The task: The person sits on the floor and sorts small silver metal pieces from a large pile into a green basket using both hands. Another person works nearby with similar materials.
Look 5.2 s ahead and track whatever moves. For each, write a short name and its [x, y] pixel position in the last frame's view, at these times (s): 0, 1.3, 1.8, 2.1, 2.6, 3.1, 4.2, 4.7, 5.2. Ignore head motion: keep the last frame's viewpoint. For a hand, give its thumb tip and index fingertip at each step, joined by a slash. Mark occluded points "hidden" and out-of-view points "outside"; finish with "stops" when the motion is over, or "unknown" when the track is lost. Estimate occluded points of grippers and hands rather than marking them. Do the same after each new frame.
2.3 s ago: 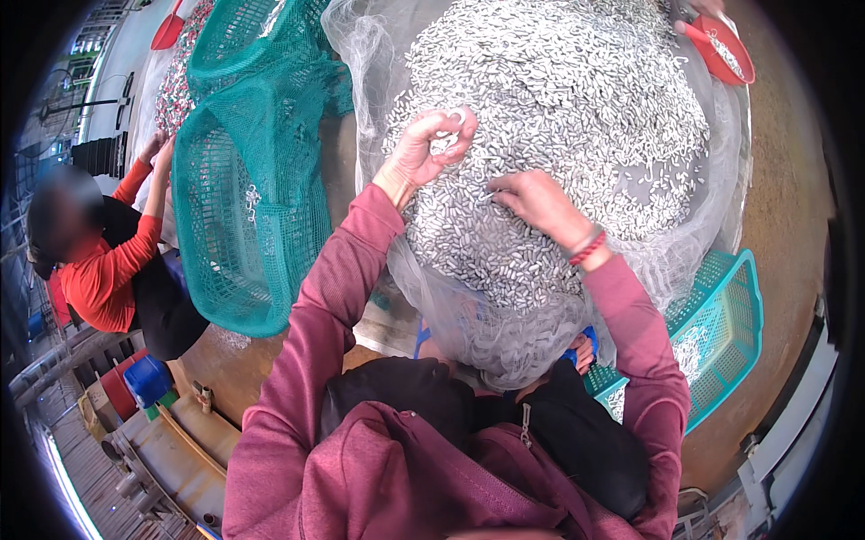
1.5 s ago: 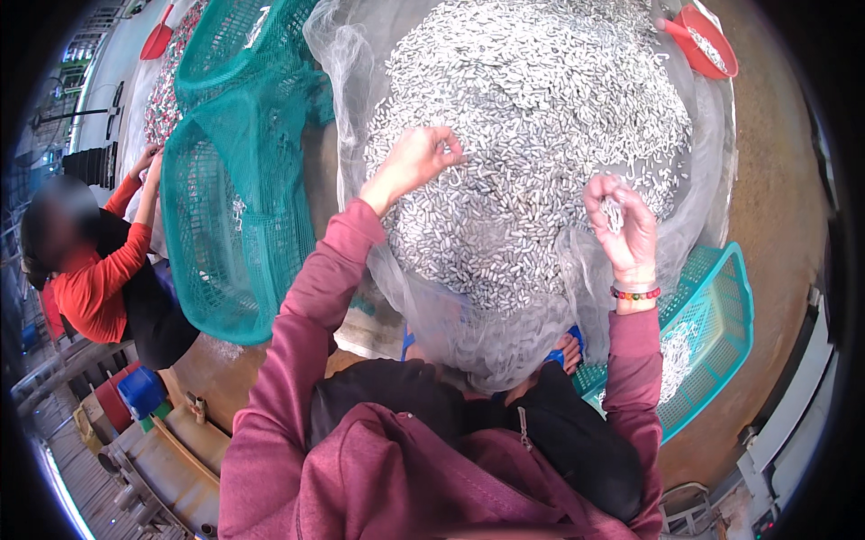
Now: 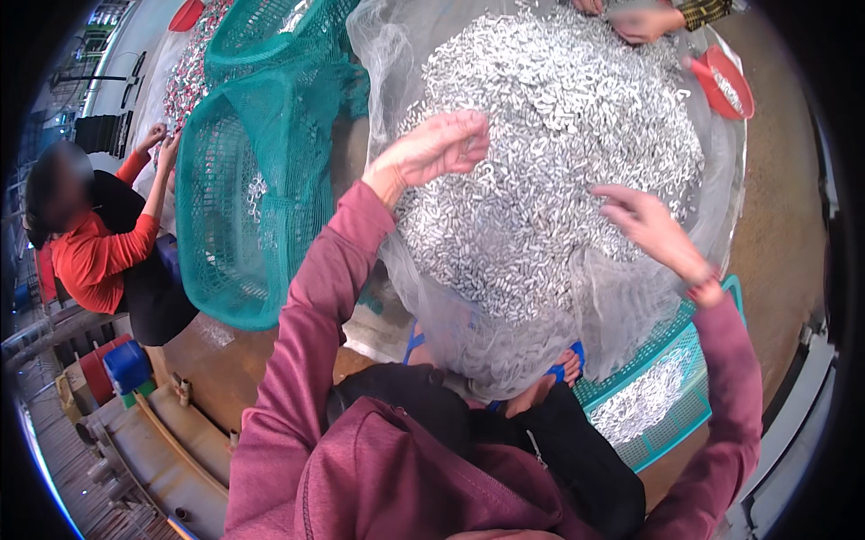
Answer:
small bunch of silver metal hooks: hidden [578, 200] hidden hidden hidden hidden [588, 191] [602, 266] hidden
left hand: [481, 124]/[487, 141] [520, 115]/[524, 120] [512, 163]/[491, 156] [463, 147]/[447, 165] [542, 241]/[548, 248] [499, 124]/[492, 130] [506, 188]/[501, 180] [516, 184]/[512, 177] [541, 152]/[535, 161]
right hand: [614, 213]/[602, 193] [584, 186]/[577, 176] [552, 173]/[552, 158] [511, 204]/[499, 186] [592, 186]/[584, 178] [574, 169]/[582, 167] [590, 197]/[577, 180] [596, 253]/[585, 256] [587, 252]/[579, 213]

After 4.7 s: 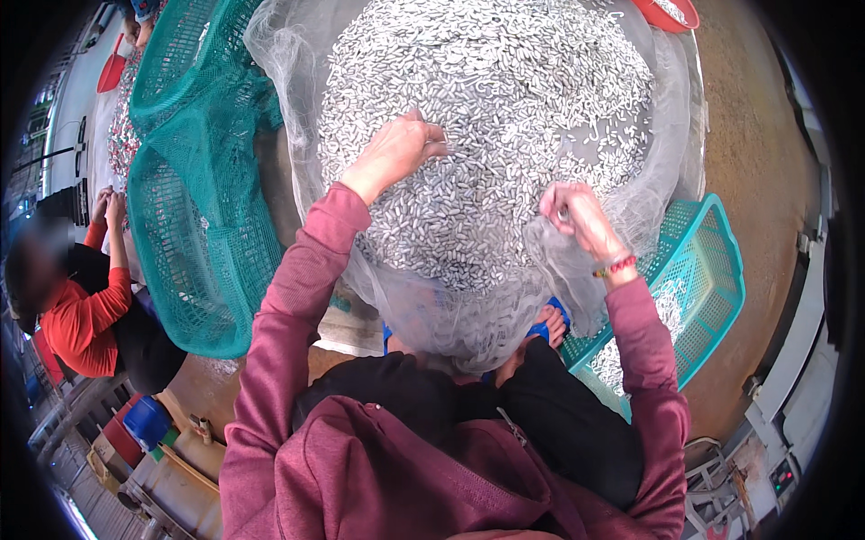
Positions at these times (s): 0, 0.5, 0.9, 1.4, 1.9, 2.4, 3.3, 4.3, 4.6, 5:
small bunch of silver metal hooks: [562, 212] hidden hidden hidden hidden hidden [638, 159] [589, 169] [645, 226] [712, 324]
left hand: [446, 148]/[441, 143] [455, 110]/[452, 121] [517, 126]/[509, 121] [495, 123]/[494, 110] [506, 108]/[487, 115] [534, 128]/[524, 124] [513, 125]/[500, 133] [512, 109]/[508, 104] [578, 164]/[588, 149] [503, 62]/[505, 55]
right hand: [552, 200]/[541, 205] [538, 202]/[521, 163] [544, 194]/[533, 179] [552, 182]/[542, 175] [567, 154]/[558, 146] [544, 165]/[547, 165] [647, 131]/[641, 144] [591, 146]/[584, 147] [576, 129]/[560, 122] [722, 294]/[713, 308]

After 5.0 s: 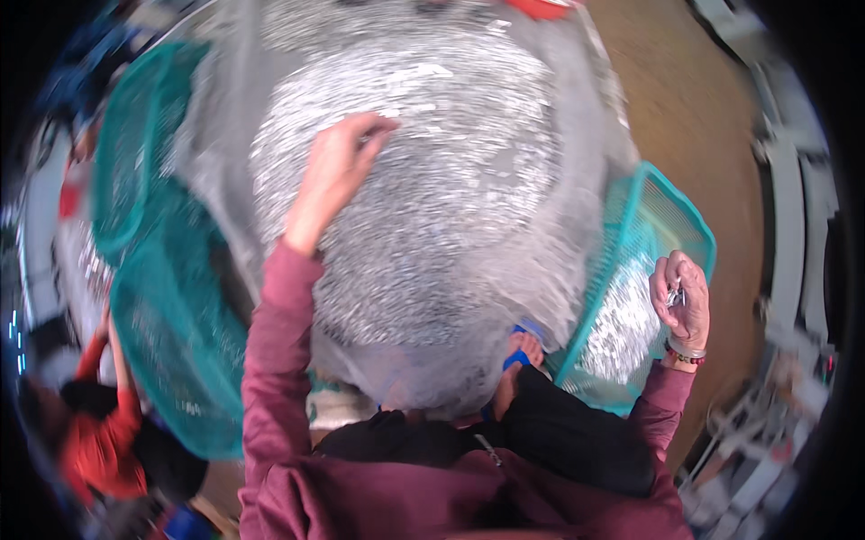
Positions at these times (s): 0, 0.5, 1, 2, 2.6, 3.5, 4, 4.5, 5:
left hand: [390, 134]/[392, 124] [457, 134]/[484, 119] [458, 190]/[468, 182] [354, 210]/[372, 189] [397, 211]/[398, 199] [402, 192]/[402, 174] [403, 206]/[404, 175] [409, 209]/[413, 206] [424, 205]/[419, 180]
right hand: [676, 262]/[671, 278] [647, 212]/[648, 185] [489, 171]/[485, 142] [434, 193]/[420, 150] [484, 270]/[482, 220] [446, 178]/[440, 168] [440, 184]/[426, 171] [444, 196]/[438, 189] [437, 208]/[431, 186]

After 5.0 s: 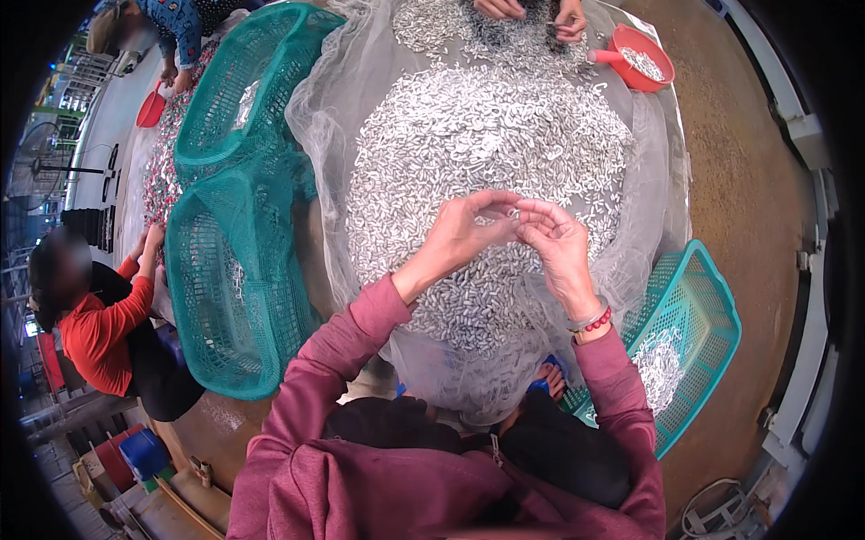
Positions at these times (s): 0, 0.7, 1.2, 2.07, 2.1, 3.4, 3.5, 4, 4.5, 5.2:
tangled silver metal hooks: [514, 216] [529, 223] [529, 225] [527, 221] [526, 222] [512, 275] [507, 279] [489, 278] [483, 261] [490, 282]
left hand: [512, 218]/[513, 197] [510, 238]/[515, 224] [512, 243]/[516, 233] [514, 232]/[518, 217] [513, 232]/[517, 217] [506, 287]/[508, 265] [501, 292]/[504, 269] [486, 269]/[486, 253] [483, 278]/[481, 247] [485, 275]/[491, 270]
right hand: [521, 224]/[521, 205] [540, 227]/[540, 211] [540, 224]/[538, 214] [535, 228]/[537, 215] [535, 228]/[537, 214] [520, 271]/[517, 259] [515, 276]/[512, 264] [498, 282]/[497, 269] [492, 277]/[492, 250] [497, 276]/[497, 274]

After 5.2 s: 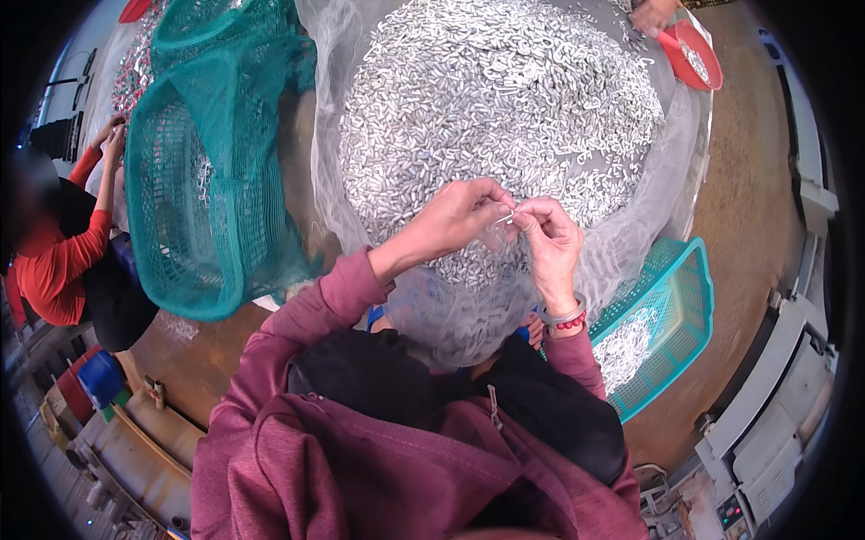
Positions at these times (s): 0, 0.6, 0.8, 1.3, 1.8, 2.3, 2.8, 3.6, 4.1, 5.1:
tangled silver metal hooks: [507, 217] [499, 214] [508, 215] [517, 207] [518, 200] [504, 221] [509, 230] [505, 236] [510, 209] [493, 221]
left hand: [506, 208]/[509, 204] [493, 199]/[501, 193] [487, 189]/[496, 183] [493, 200]/[493, 202] [508, 223]/[512, 197] [506, 239]/[515, 202] [499, 218]/[501, 210] [498, 221]/[507, 220] [503, 241]/[516, 193] [488, 246]/[501, 200]
right hand: [517, 212]/[517, 210] [510, 215]/[502, 209] [522, 219]/[516, 210] [528, 213]/[525, 196] [517, 208]/[522, 186] [514, 216]/[515, 209] [519, 214]/[516, 206] [509, 231]/[506, 225] [517, 217]/[523, 198] [500, 223]/[498, 214]

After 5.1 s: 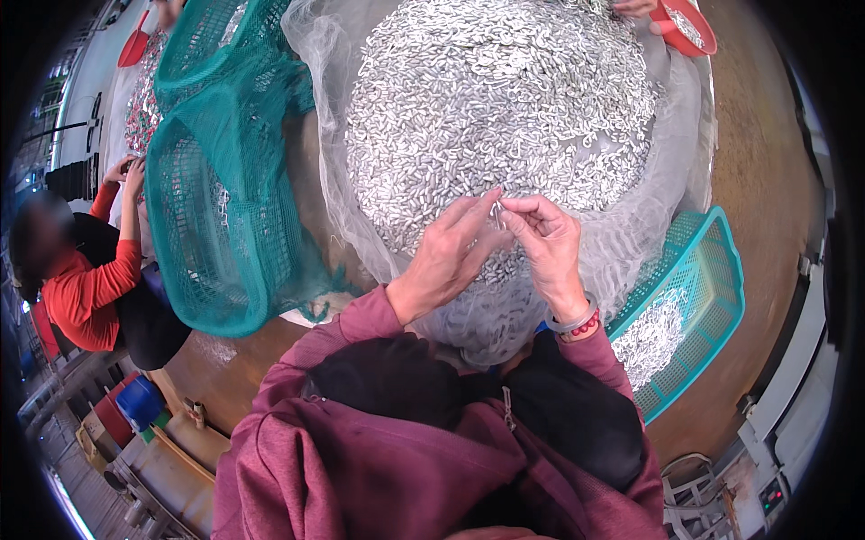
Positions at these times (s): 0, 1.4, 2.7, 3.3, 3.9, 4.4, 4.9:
tangled silver metal hooks: [497, 213] [503, 198] [510, 211] [504, 197] [500, 187] [494, 193] hidden
left hand: [496, 239]/[501, 191] [510, 222]/[508, 181] [501, 231]/[500, 211] [490, 209]/[491, 202] [485, 200]/[479, 198] [491, 200]/[489, 204] [470, 178]/[467, 189]
right hand: [504, 214]/[502, 205] [512, 196]/[511, 184] [516, 210]/[523, 207] [505, 206]/[508, 186] [509, 194]/[509, 172] [513, 202]/[503, 176] [521, 204]/[506, 184]

